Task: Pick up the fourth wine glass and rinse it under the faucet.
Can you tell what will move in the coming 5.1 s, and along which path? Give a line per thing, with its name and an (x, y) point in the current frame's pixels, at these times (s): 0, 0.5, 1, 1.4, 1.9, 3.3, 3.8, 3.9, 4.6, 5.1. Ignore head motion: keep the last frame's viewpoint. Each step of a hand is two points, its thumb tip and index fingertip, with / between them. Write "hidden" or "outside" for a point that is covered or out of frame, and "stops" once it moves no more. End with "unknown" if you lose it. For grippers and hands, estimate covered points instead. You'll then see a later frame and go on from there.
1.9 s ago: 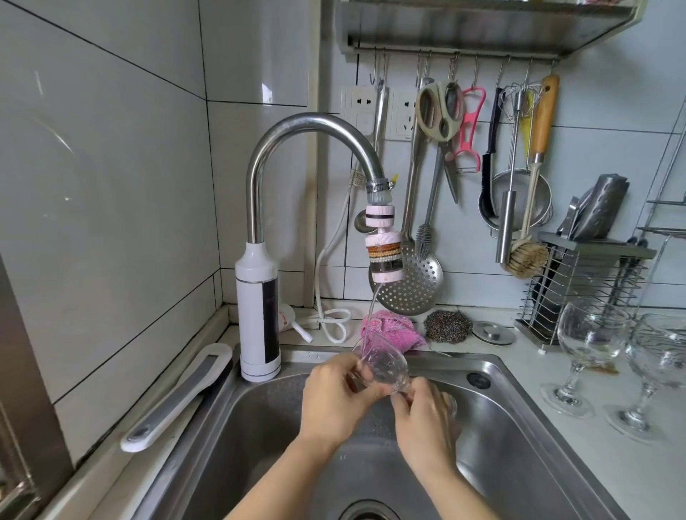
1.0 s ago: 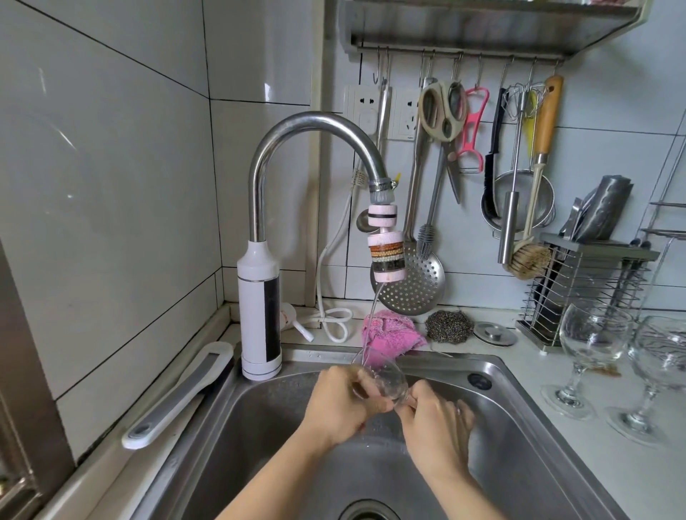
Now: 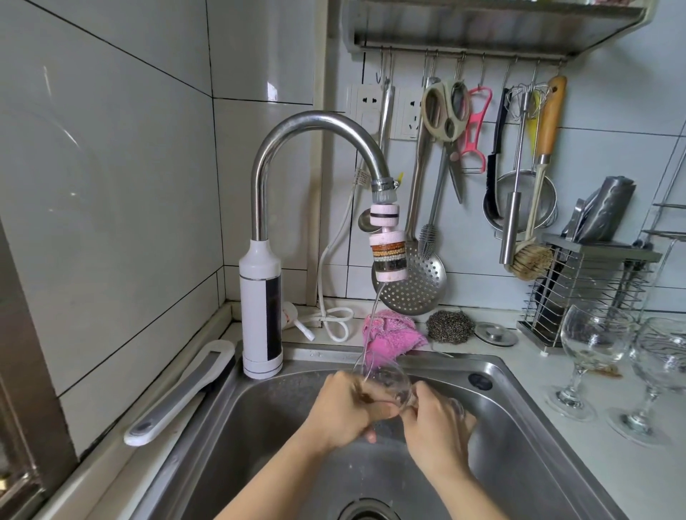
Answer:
left hand: (400, 408)/(398, 404) (393, 416)/(394, 407) (395, 417)/(395, 412) (402, 413)/(401, 404) (398, 417)/(401, 410) (399, 407)/(384, 399) (388, 413)/(380, 401) (398, 413)/(393, 403) (397, 412)/(392, 410) (391, 415)/(386, 410)
right hand: (404, 400)/(411, 399) (407, 402)/(414, 407) (392, 400)/(411, 404) (399, 399)/(413, 400) (407, 401)/(410, 397) (397, 398)/(407, 390) (389, 399)/(409, 402) (391, 404)/(407, 401) (397, 402)/(407, 401) (403, 400)/(411, 400)

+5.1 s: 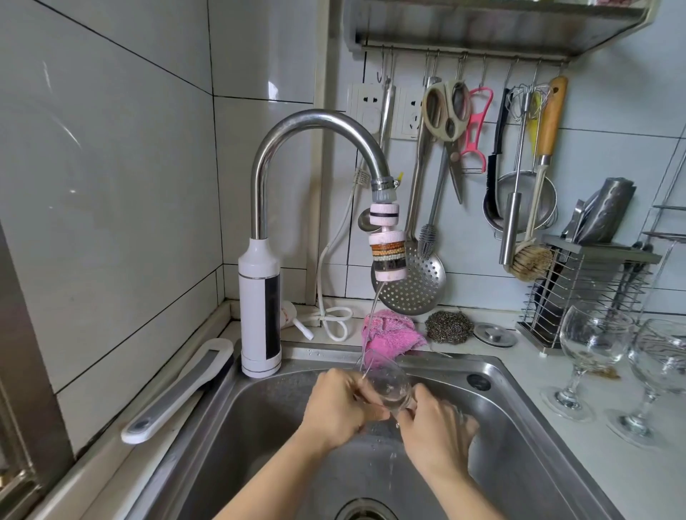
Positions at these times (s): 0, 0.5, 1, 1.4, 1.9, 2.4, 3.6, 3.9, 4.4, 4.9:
left hand: (389, 415)/(384, 409) (388, 400)/(375, 403) (391, 401)/(377, 405) (394, 414)/(400, 414) (387, 403)/(388, 408) (391, 409)/(384, 413) (357, 381)/(361, 403) (357, 393)/(368, 414) (357, 383)/(365, 402) (357, 379)/(365, 402)
right hand: (401, 400)/(410, 400) (394, 402)/(399, 405) (400, 404)/(408, 409) (405, 404)/(412, 406) (390, 405)/(407, 405) (397, 407)/(403, 407) (396, 409)/(408, 401) (393, 413)/(412, 400) (388, 409)/(399, 395) (379, 423)/(408, 406)

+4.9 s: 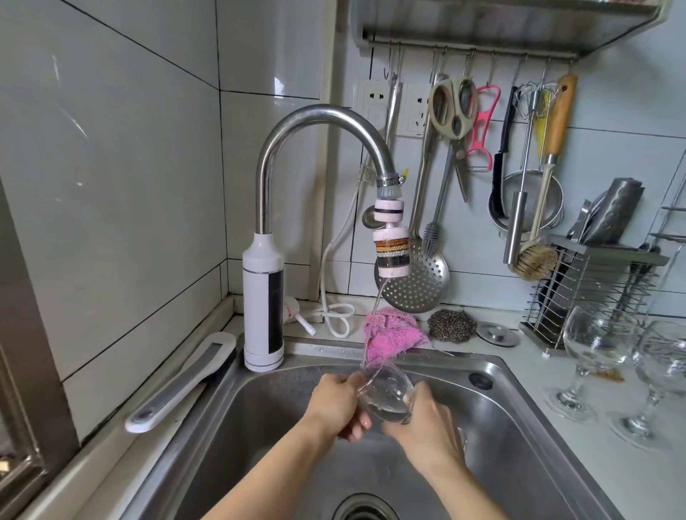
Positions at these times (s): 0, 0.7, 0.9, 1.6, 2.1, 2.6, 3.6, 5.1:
left hand: (358, 375)/(366, 399) (357, 382)/(372, 398) (357, 382)/(374, 391) (358, 379)/(371, 396) (354, 391)/(371, 402) (355, 386)/(370, 404) (363, 389)/(374, 403) (357, 387)/(364, 406)

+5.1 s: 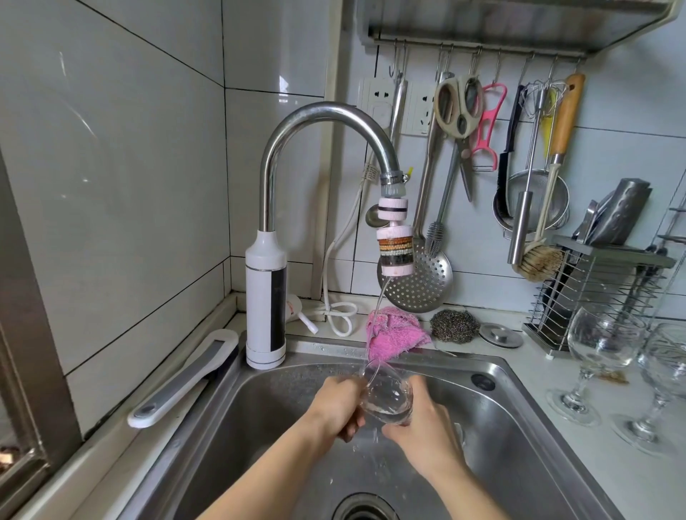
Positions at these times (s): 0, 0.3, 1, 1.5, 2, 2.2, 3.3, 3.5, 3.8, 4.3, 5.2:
clear stemmed wine glass: (390, 398) (390, 397) (358, 400) (366, 395) (363, 390) (357, 394) (362, 391) (360, 396) (367, 387) (364, 396) (367, 396)
left hand: (359, 386)/(365, 405) (372, 375)/(377, 401) (335, 338)/(338, 361) (376, 357)/(354, 350) (399, 377)/(357, 343) (354, 343)/(344, 345) (394, 380)/(350, 343) (353, 345)/(344, 347) (399, 380)/(354, 334) (378, 355)/(355, 328) (374, 353)/(357, 336)
right hand: (382, 425)/(405, 395) (384, 426)/(400, 397) (347, 428)/(354, 452) (361, 426)/(350, 436) (357, 424)/(347, 431) (354, 421)/(347, 424) (361, 430)/(354, 431) (353, 427)/(347, 439) (362, 425)/(356, 432) (361, 425)/(352, 433) (361, 434)/(361, 433)

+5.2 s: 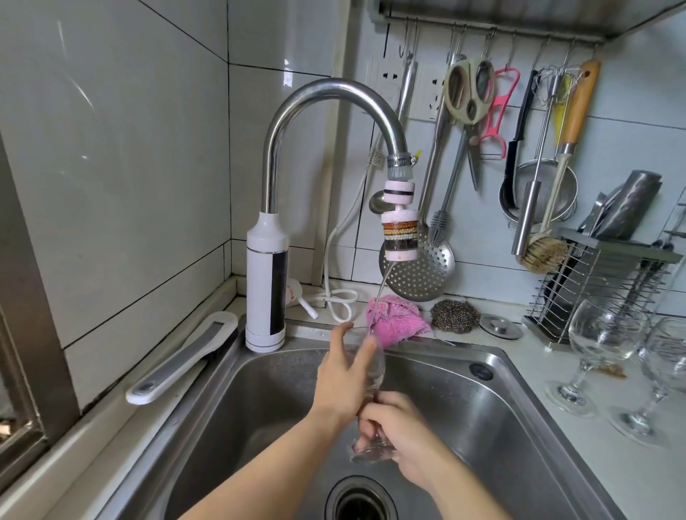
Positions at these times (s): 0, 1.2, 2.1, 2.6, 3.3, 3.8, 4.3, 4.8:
left hand: (374, 339)/(357, 322) (393, 365)/(355, 331) (394, 356)/(350, 330) (374, 336)/(343, 330) (389, 352)/(344, 318) (385, 351)/(348, 320) (391, 354)/(354, 316) (380, 340)/(350, 329)
right hand: (358, 418)/(358, 417) (363, 397)/(355, 408) (354, 400)/(349, 410) (364, 381)/(351, 404) (366, 377)/(355, 396) (365, 373)/(348, 400) (362, 386)/(355, 399) (358, 395)/(347, 412)

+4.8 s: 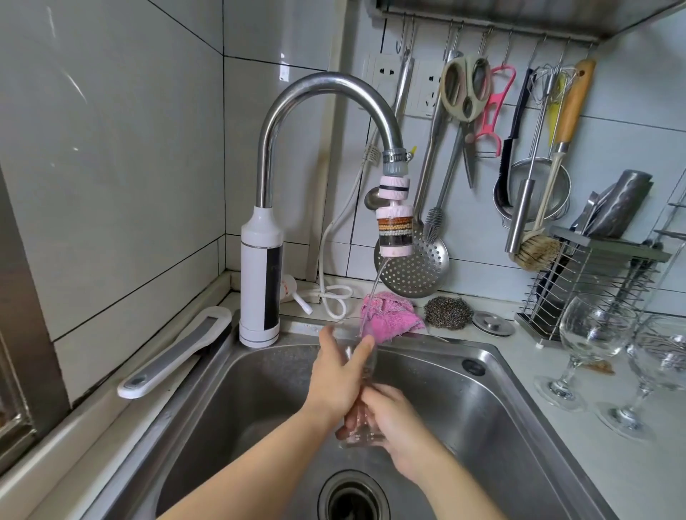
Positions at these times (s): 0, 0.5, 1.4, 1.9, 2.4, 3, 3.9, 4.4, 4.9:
clear stemmed wine glass: (359, 376) (364, 380) (391, 382) (365, 371) (362, 380) (362, 379) (357, 402) (364, 392) (368, 396)
left hand: (374, 336)/(344, 324) (385, 349)/(348, 318) (362, 386)/(378, 356) (376, 343)/(372, 352) (365, 356)/(369, 358) (365, 342)/(367, 360) (360, 341)/(360, 358) (376, 337)/(368, 337) (357, 337)/(369, 341)
right hand: (351, 390)/(341, 407) (358, 410)/(351, 415) (397, 353)/(393, 361) (379, 354)/(359, 364) (343, 420)/(349, 391) (336, 423)/(350, 383) (327, 446)/(352, 385) (342, 439)/(372, 396) (352, 447)/(373, 402)

